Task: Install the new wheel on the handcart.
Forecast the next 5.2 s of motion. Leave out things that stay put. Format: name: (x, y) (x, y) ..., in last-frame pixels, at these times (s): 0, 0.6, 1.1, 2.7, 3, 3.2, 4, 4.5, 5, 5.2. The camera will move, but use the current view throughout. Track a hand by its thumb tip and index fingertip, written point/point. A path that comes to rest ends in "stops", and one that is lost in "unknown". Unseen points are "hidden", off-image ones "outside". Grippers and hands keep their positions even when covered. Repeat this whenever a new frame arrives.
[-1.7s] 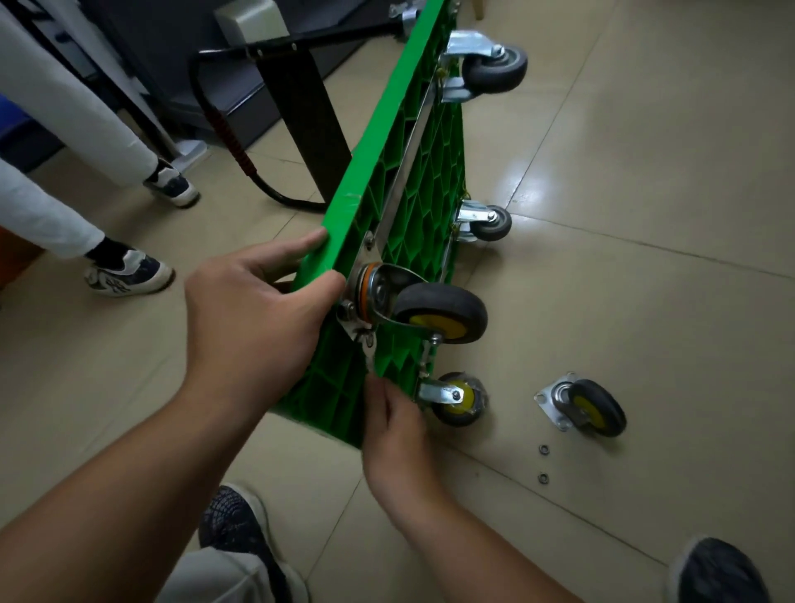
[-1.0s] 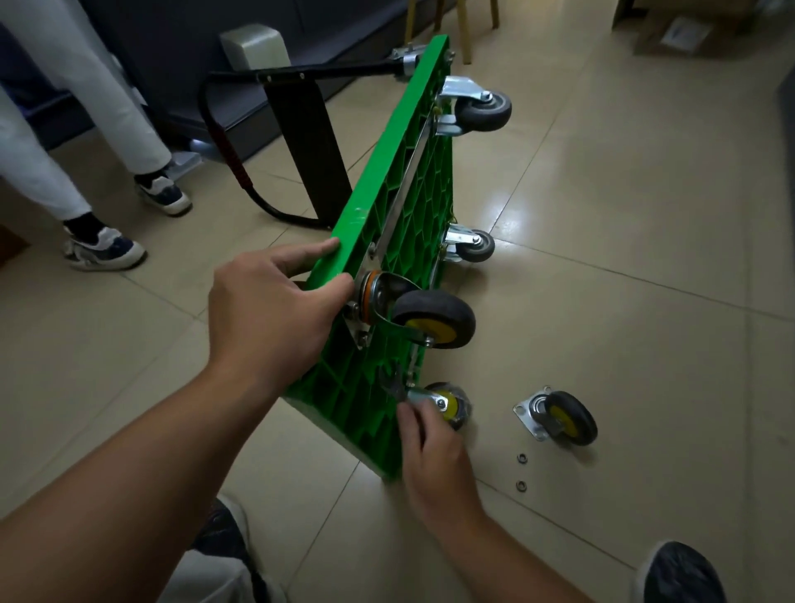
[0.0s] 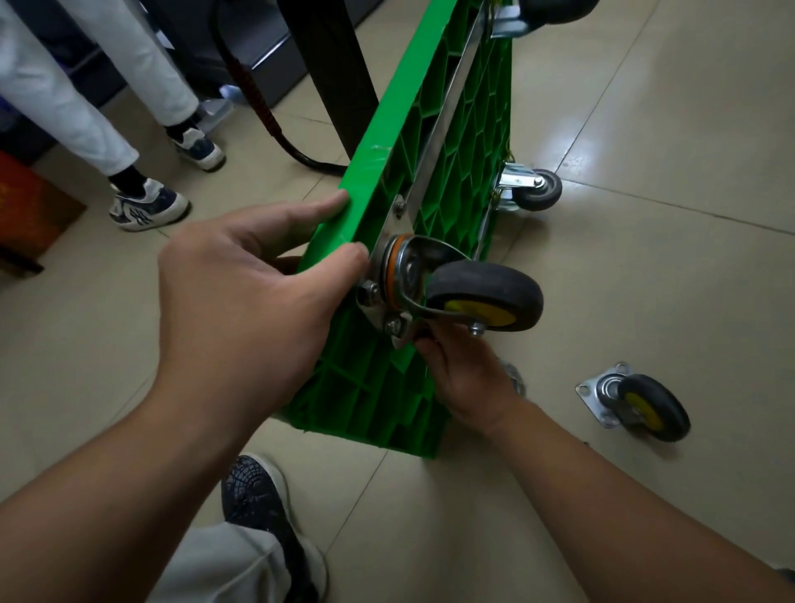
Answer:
silver open-end wrench: (416, 329) (410, 347) (413, 375) hidden (410, 334) (400, 339) (428, 370) (409, 331) (400, 338) (391, 416)
left hand: (369, 236)/(349, 183) (360, 237)/(337, 178) (361, 232)/(338, 178) (380, 230)/(381, 203) (363, 236)/(350, 191) (357, 234)/(335, 181) stops
right hand: (418, 332)/(406, 331) (413, 360)/(406, 381) (403, 381)/(402, 449) unknown

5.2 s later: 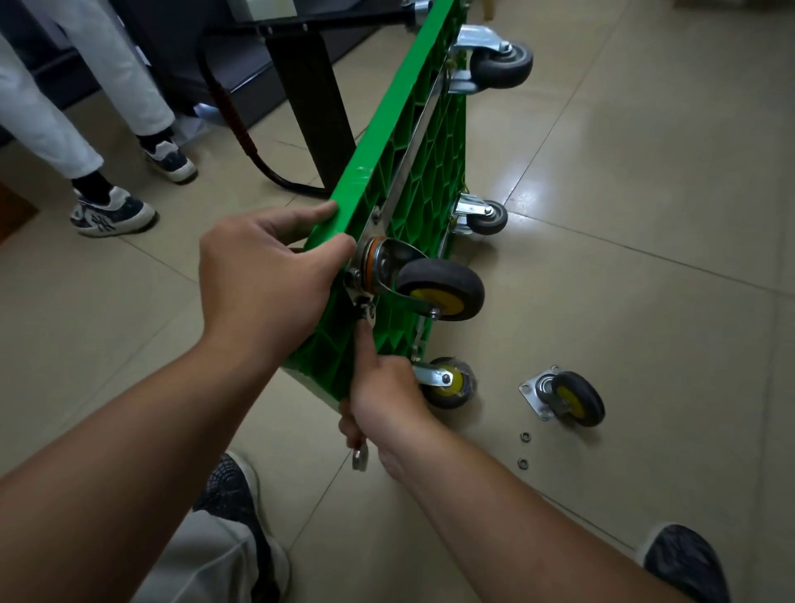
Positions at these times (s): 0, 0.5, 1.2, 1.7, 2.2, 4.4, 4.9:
silver open-end wrench: (364, 385) (404, 362) (377, 324) (374, 327) (377, 327) (497, 467) (495, 482)
right hand: (363, 320)/(340, 382) (415, 371)/(405, 396) (381, 328)/(373, 335) (375, 335)/(368, 345) (372, 336)/(372, 363) (499, 493)/(501, 481) (512, 464)/(528, 463)

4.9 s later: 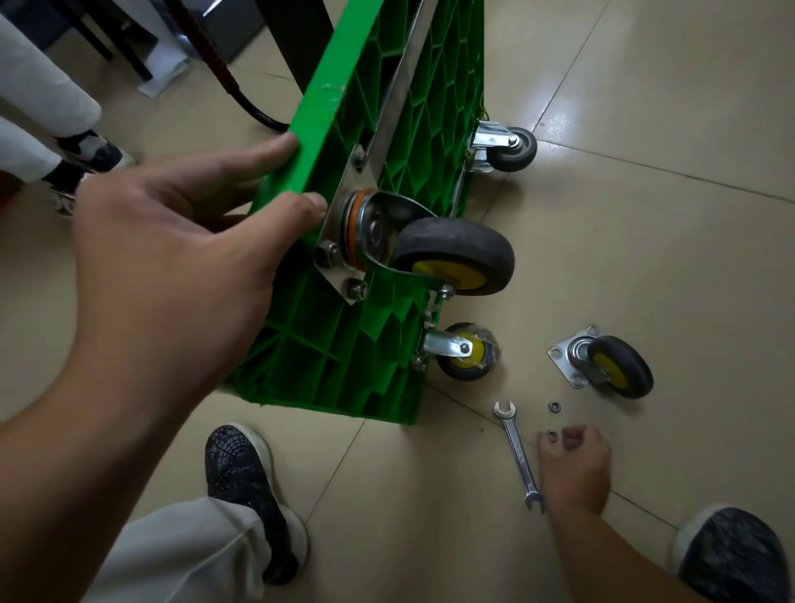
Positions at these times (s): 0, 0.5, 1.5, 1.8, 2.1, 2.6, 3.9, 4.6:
green handcart: hidden (383, 159) (360, 212) (319, 279) (314, 269) (311, 244) (297, 246) (301, 248)
small steel nut: (551, 436) (551, 434) (527, 329) (362, 415) (270, 406) hidden (294, 325) (296, 323)
right hand: (539, 438)/(558, 438) (545, 432)/(560, 438) (525, 350)/(547, 322) (360, 441)/(375, 405) (281, 436)/(273, 379) unknown

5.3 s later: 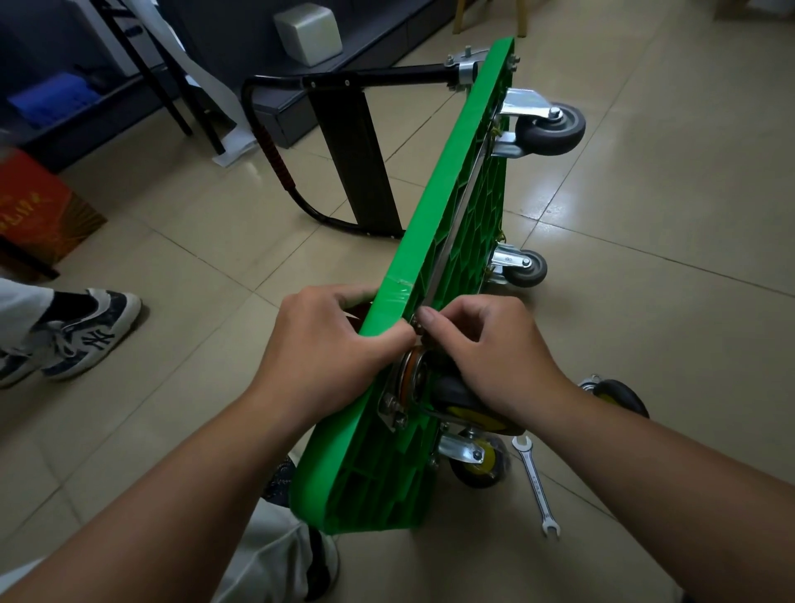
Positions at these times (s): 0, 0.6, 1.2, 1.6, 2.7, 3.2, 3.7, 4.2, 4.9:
green handcart: (435, 274) (435, 269) (436, 271) (435, 271) (434, 272) (438, 273) (438, 273) (422, 265) (416, 257)
small steel nut: (417, 323) (418, 322) (422, 324) (416, 323) (417, 324) (416, 323) (416, 323) (388, 323) (352, 301)
left hand: (419, 316)/(407, 289) (414, 322)/(395, 248) (405, 349)/(406, 250) (405, 343)/(402, 250) (404, 343)/(403, 254) (403, 348)/(405, 255) (401, 348)/(404, 252) (363, 335)/(377, 249) (360, 328)/(344, 229)
right hand: (423, 309)/(428, 329) (420, 330)/(423, 327) (443, 320)/(425, 326) (449, 329)/(425, 315) (420, 334)/(421, 326) (412, 335)/(420, 317) (420, 312)/(423, 317) (389, 319)/(397, 314) (420, 331)/(420, 330)

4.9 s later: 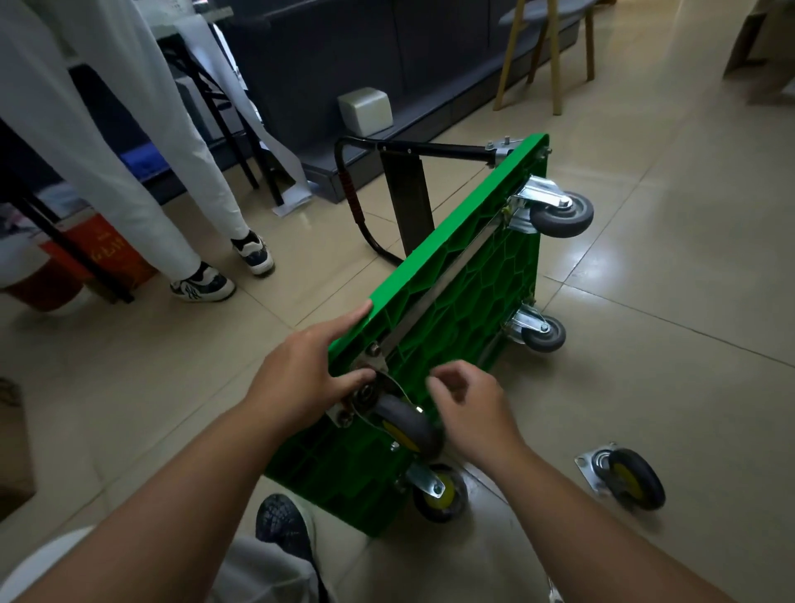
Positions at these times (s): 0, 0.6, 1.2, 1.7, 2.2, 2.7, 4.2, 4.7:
green handcart: (429, 317) (415, 320) (403, 318) (396, 324) (388, 323) (386, 318) (389, 337) (390, 317)
silver open-end wrench: (554, 594) (534, 520) (527, 523) (402, 297) (344, 301) (361, 320) (262, 294) (353, 344)
small steel nut: (373, 349) (363, 340) (359, 341) (359, 343) (364, 345) (371, 348) (350, 344) (377, 345)
left hand: (378, 373)/(372, 291) (360, 356)/(363, 289) (354, 351)/(356, 288) (352, 356)/(358, 283) (353, 352)/(359, 282) (355, 346)/(357, 280) (354, 343)/(355, 291) (356, 340)/(355, 276)
right hand: (429, 380)/(430, 380) (517, 540)/(537, 527) (526, 551)/(530, 551) (450, 308)/(474, 304) (395, 309)/(416, 295) (398, 328)/(417, 326) (350, 295)/(369, 294) (385, 351)/(409, 373)

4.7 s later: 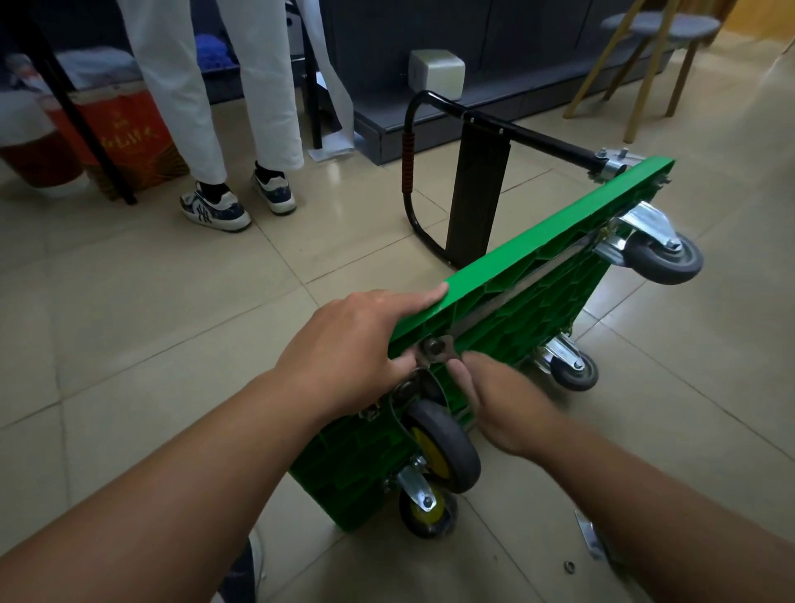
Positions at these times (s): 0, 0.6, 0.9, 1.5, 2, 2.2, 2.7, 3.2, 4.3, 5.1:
green handcart: (478, 326) (468, 345) (474, 348) (475, 340) (471, 327) (475, 327) (474, 336) (475, 352) (473, 324) (477, 345)
silver open-end wrench: (455, 358) (498, 309) (458, 305) (480, 304) (469, 335) (450, 353) (499, 362) (449, 333) (471, 344) (492, 304)
right hand: (449, 360)/(458, 387) (499, 311)/(526, 300) (447, 300)/(482, 276) (463, 300)/(490, 285) (466, 337)/(489, 336) (449, 358)/(462, 384) (492, 362)/(519, 370) (446, 309)/(468, 292) (460, 348)/(480, 352) (484, 307)/(509, 284)

